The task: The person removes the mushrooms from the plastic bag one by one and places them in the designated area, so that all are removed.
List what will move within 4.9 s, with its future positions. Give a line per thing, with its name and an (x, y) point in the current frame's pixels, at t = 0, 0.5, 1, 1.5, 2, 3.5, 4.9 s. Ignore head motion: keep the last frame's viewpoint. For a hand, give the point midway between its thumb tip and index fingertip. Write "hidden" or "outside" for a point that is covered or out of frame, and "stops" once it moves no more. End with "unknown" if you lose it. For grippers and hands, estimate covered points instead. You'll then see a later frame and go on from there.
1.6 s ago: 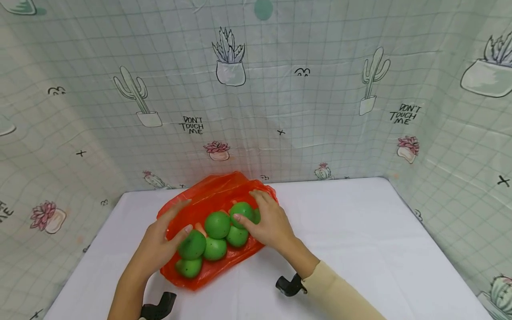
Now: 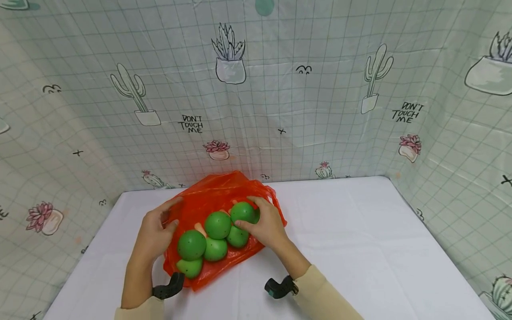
green-capped mushroom with pale stem: (243, 214) (243, 214) (244, 214) (243, 210) (250, 201) (298, 196) (294, 209)
right hand: (244, 209) (244, 211) (244, 210) (246, 207) (253, 199) (300, 193) (298, 212)

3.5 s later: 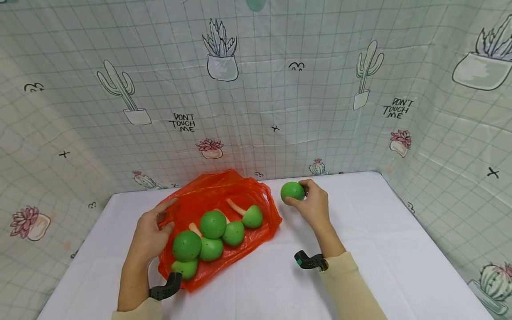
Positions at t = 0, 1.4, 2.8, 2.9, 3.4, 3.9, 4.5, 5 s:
green-capped mushroom with pale stem: (292, 193) (288, 206) (286, 211) stops
right hand: (294, 190) (292, 209) (251, 196) (244, 199) (217, 212) (213, 219) stops

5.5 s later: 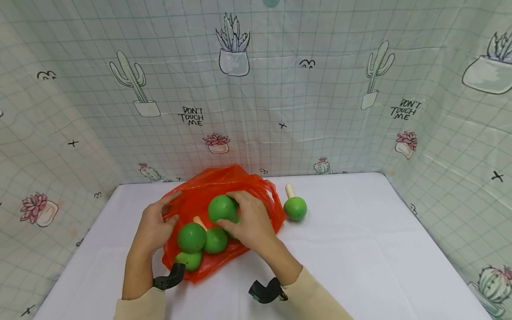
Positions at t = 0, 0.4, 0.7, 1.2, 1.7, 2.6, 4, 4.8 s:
green-capped mushroom with pale stem: (222, 209) (235, 200) (247, 194) (266, 185) (295, 175) (315, 184) (319, 202) (318, 203)
right hand: (225, 207) (239, 199) (251, 192) (271, 184) (299, 175) (319, 184) (323, 202) (322, 201)

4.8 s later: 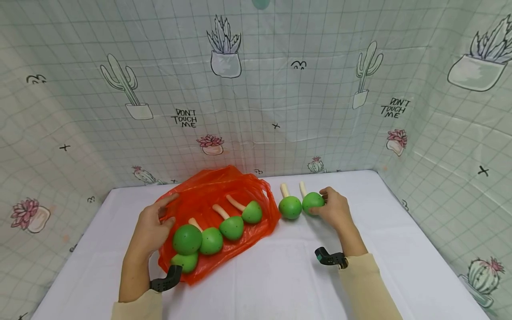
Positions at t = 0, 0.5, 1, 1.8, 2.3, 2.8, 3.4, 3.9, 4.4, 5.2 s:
green-capped mushroom with pale stem: (187, 239) (187, 239) (187, 239) (187, 239) (187, 239) (187, 239) (186, 237) (186, 237) (193, 227) (214, 205)
right hand: (316, 200) (319, 196) (320, 189) (291, 185) (249, 193) (206, 217) (189, 234) (188, 233) (196, 224) (220, 203)

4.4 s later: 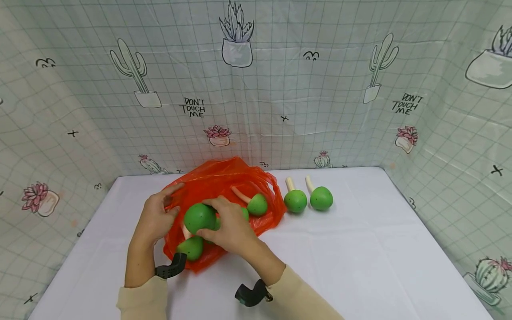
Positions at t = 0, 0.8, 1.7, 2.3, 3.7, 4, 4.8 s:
green-capped mushroom with pale stem: (200, 218) (222, 197) (284, 169) (326, 168) (344, 187) (343, 191) (342, 192)
right hand: (203, 215) (228, 195) (290, 170) (331, 170) (349, 188) stops

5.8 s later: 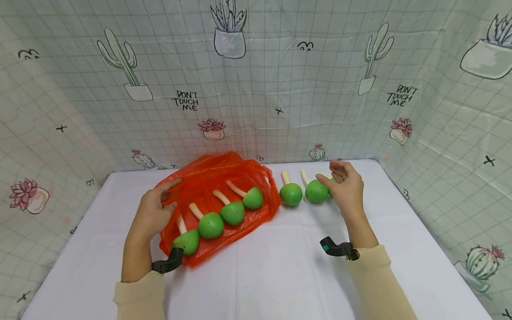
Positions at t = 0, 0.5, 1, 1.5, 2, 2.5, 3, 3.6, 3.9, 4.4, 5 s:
right hand: (325, 169) (291, 175) (253, 191) (236, 206) (233, 209) (233, 209) (234, 208) (234, 209) (234, 208) (235, 205) (240, 205)

